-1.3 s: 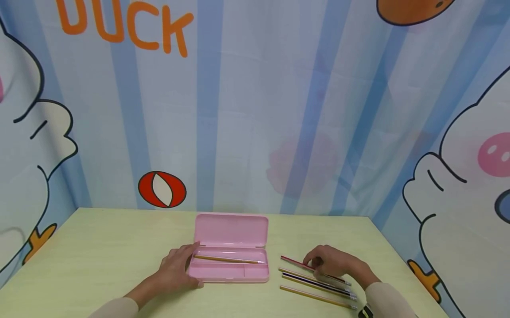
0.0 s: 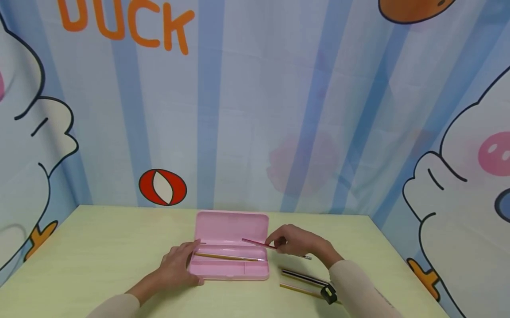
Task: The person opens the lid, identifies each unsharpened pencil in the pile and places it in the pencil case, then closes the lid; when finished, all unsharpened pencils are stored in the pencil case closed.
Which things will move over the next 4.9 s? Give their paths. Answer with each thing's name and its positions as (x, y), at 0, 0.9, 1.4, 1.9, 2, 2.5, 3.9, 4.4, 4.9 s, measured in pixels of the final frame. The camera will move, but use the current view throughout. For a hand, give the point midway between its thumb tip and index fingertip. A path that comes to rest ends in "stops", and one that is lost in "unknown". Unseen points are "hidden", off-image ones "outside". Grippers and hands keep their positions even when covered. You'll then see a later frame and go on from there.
red pencil: (277, 248) (236, 247) (232, 250) (231, 253) stops
right hand: (269, 241) (237, 241) (229, 244) (228, 244) (228, 245) (232, 242) (290, 254) (300, 261) (304, 263)

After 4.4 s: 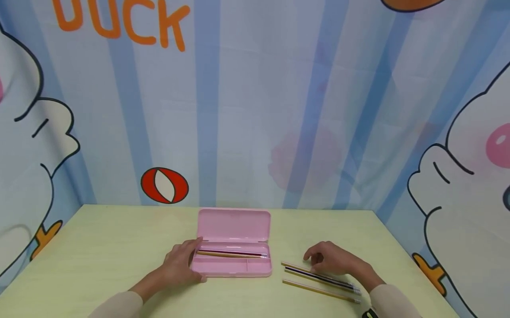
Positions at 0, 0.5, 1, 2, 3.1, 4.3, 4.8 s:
yellow pencil: (316, 274) (316, 274) (317, 270) (318, 269) (318, 262) (311, 255) (298, 249)
right hand: (302, 258) (306, 260) (307, 260) (305, 254) (307, 252) (297, 244) (285, 239)

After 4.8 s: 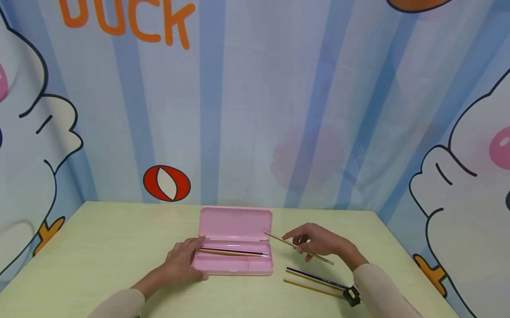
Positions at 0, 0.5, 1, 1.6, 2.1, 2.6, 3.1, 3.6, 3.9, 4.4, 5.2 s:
yellow pencil: (299, 248) (273, 241) (249, 238) (238, 243) (236, 247) (234, 251) stops
right hand: (286, 238) (264, 233) (242, 233) (232, 238) (230, 240) (234, 238) (251, 234) (275, 239) (285, 247) (297, 255) (309, 265)

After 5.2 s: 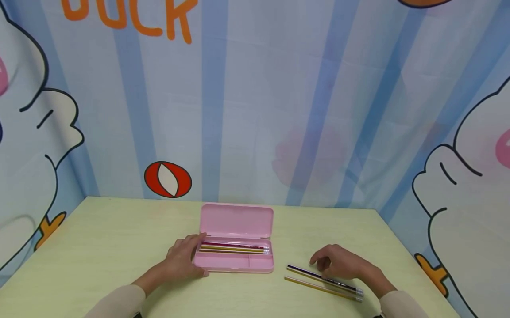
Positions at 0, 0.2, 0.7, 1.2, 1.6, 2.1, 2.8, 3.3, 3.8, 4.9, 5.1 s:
dark blue pencil: (324, 277) (324, 277) (324, 276) (323, 271) (325, 273) (327, 270) (328, 272) (323, 268) (313, 256) (251, 239) (243, 240)
right hand: (310, 263) (311, 264) (310, 265) (309, 261) (308, 259) (311, 256) (310, 260) (305, 255) (296, 243) (242, 230) (235, 232)

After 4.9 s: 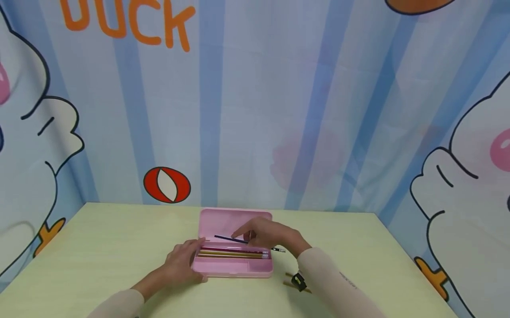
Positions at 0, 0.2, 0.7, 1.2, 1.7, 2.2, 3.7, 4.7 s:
dark blue pencil: (249, 243) (242, 244) (236, 249) (234, 252) stops
right hand: (241, 235) (234, 236) (230, 241) (229, 243) (232, 241) (248, 242) (300, 264) (306, 267)

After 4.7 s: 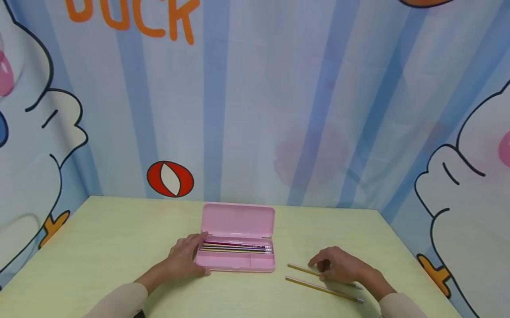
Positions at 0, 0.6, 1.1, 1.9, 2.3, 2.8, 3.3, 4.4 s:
yellow pencil: (324, 276) (325, 275) (325, 275) (326, 276) (324, 275) (313, 264) (291, 251) (245, 242)
right hand: (308, 263) (305, 261) (305, 260) (304, 262) (303, 259) (294, 249) (274, 238) (236, 234)

